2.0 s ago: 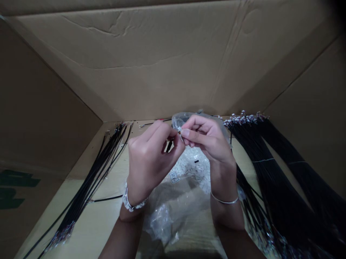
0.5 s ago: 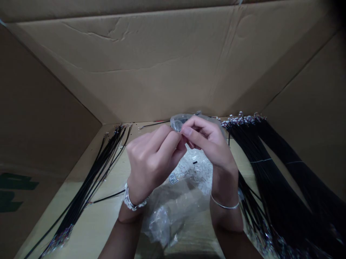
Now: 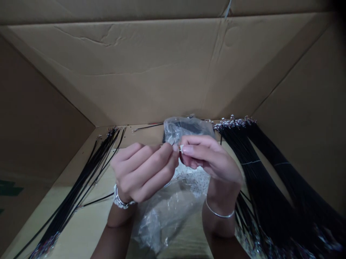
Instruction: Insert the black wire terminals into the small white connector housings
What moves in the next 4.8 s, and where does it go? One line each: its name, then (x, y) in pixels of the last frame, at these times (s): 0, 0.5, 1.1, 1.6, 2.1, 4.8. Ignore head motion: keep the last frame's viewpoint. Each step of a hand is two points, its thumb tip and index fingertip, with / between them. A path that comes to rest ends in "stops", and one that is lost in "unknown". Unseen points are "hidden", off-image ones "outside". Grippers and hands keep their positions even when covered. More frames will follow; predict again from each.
black cable with coloured wire ends: (111, 195) (181, 152) (179, 148) (179, 152) (180, 152) hidden
small white connector housing: (181, 149) (189, 152) (185, 150) (184, 153) stops
left hand: (172, 154)/(173, 156) (171, 160)/(173, 171) (162, 160)/(167, 160) (170, 159)/(164, 170) (166, 164)/(164, 171) unknown
right hand: (180, 148)/(189, 165) (189, 149)/(197, 170) (183, 149)/(189, 168) (182, 151)/(191, 170) (185, 148)/(193, 167) (179, 160)/(186, 147)

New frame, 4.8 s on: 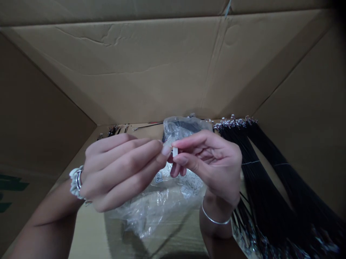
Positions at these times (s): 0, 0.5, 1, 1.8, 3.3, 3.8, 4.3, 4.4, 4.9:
black cable with coloured wire ends: hidden hidden (114, 194) (92, 217) (141, 181) (142, 179) (142, 181) (142, 180) (144, 172)
small white connector housing: (175, 152) (174, 153) (178, 147) (168, 135) (167, 132) (162, 127) (161, 127) (157, 126) (145, 119)
right hand: (173, 160)/(178, 148) (166, 166)/(174, 149) (174, 155)/(175, 140) (169, 138)/(166, 132) (160, 146)/(165, 135) (161, 140)/(163, 132) (159, 138)/(164, 133) (158, 136)/(163, 133) (156, 135)/(161, 133)

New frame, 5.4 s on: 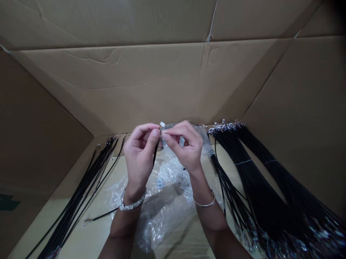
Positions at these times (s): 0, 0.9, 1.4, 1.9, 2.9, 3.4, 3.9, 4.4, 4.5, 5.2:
black cable with coloured wire ends: (154, 163) (117, 209) (115, 208) (114, 209) (117, 205) stops
small white connector housing: (162, 124) (165, 126) (168, 130) (167, 130) (171, 129) (170, 129) (172, 132) (171, 130) (171, 131) (172, 133)
left hand: (160, 131)/(158, 127) (164, 141)/(167, 136) (167, 144)/(170, 140) (166, 144)/(169, 140) (167, 142)/(171, 139) (167, 140)/(171, 138) (169, 142)/(173, 139) (167, 141)/(172, 140) (167, 141)/(172, 141) (168, 144)/(174, 143)
right hand: (163, 136)/(162, 136) (167, 134)/(170, 138) (173, 139)/(171, 138) (173, 141)/(169, 138) (174, 133)/(177, 144) (174, 132)/(176, 144) (176, 130)/(179, 147) (180, 130)/(179, 144) (179, 132)/(179, 144) (184, 129)/(181, 142)

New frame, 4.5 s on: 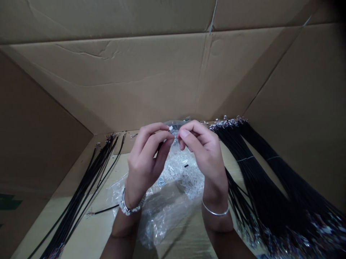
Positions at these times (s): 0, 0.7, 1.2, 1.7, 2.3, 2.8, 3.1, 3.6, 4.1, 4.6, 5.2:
black cable with coloured wire ends: (117, 206) (117, 206) (117, 205) (116, 203) (118, 200) (118, 199) (117, 200) (119, 198) (119, 198) (119, 198) (115, 200)
small white connector housing: (171, 128) (173, 130) (183, 138) (180, 138) (178, 139) (177, 140) (177, 141) (177, 140) (177, 140) (176, 141) (171, 137)
left hand: (167, 139)/(172, 139) (169, 142)/(175, 141) (176, 149)/(182, 148) (169, 144)/(172, 142) (168, 144)/(171, 141) (167, 144)/(171, 140) (167, 142)/(171, 141) (166, 140)/(172, 141) (164, 141)/(171, 143) (166, 141)/(169, 143) (163, 140)/(166, 141)
right hand: (180, 129)/(180, 142) (186, 126)/(182, 140) (181, 134)/(187, 146) (179, 134)/(182, 143) (177, 136)/(181, 145) (176, 138)/(180, 146) (176, 139)/(179, 146) (176, 139)/(179, 147) (176, 142)/(178, 148) (176, 143)/(179, 149) (170, 140)/(167, 137)

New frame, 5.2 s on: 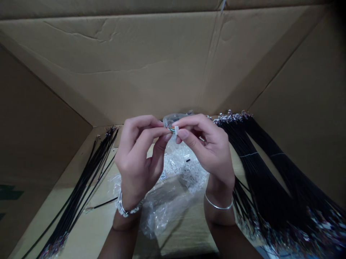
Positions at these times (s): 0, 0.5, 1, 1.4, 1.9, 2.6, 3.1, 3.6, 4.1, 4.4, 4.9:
black cable with coloured wire ends: (116, 199) (113, 199) (109, 203) (109, 202) (105, 203) (109, 201) (115, 202) (152, 177) (151, 176) (115, 204) (116, 206)
small white connector housing: (177, 130) (178, 133) (177, 136) (176, 135) (180, 131) (181, 140) (184, 138) (164, 122) (178, 129) (175, 126) (172, 119)
left hand: (168, 133)/(171, 135) (166, 134)/(173, 135) (166, 136)/(172, 137) (167, 134)/(172, 137) (171, 137)/(172, 129) (178, 142)/(181, 138) (179, 139)/(182, 136) (168, 127)/(167, 126) (171, 132)/(172, 127) (170, 132)/(168, 127) (169, 133)/(176, 127)
right hand: (176, 134)/(173, 131) (174, 138)/(172, 128) (175, 137)/(174, 133) (175, 135)/(174, 133) (174, 136)/(176, 127) (184, 125)/(178, 124) (179, 130)/(179, 132) (176, 132)/(176, 134) (177, 126)/(177, 129) (176, 126)/(176, 128) (174, 129)/(175, 131)

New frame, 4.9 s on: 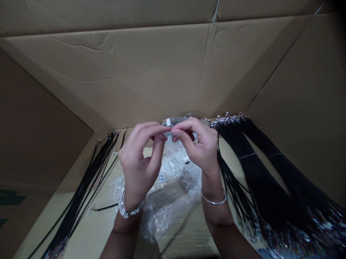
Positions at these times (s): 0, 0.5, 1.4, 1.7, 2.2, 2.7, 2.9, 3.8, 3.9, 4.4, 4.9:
black cable with coloured wire ends: (116, 205) (113, 205) (117, 204) (118, 203) (119, 205) (116, 207) (115, 207) (124, 194) (124, 192) (124, 193) (120, 198)
small white connector housing: (168, 122) (167, 125) (171, 128) (173, 129) (178, 127) (180, 132) (180, 132) (176, 134) stops
left hand: (166, 136)/(173, 130) (167, 138)/(167, 134) (167, 138)/(170, 136) (168, 139)/(172, 137) (172, 139)/(176, 135) (173, 143)/(181, 141) (172, 143)/(179, 140) (171, 147)/(174, 143) (171, 147)/(173, 143) (170, 145)/(171, 142) (168, 143)/(170, 141)
right hand: (171, 132)/(171, 134) (168, 137)/(171, 139) (176, 136)/(174, 138) (174, 136)/(173, 140) (178, 131)/(181, 139) (179, 127)/(185, 146) (178, 131)/(183, 146) (177, 134)/(176, 144) (176, 134)/(176, 144) (175, 136)/(175, 145) (175, 137)/(174, 147)

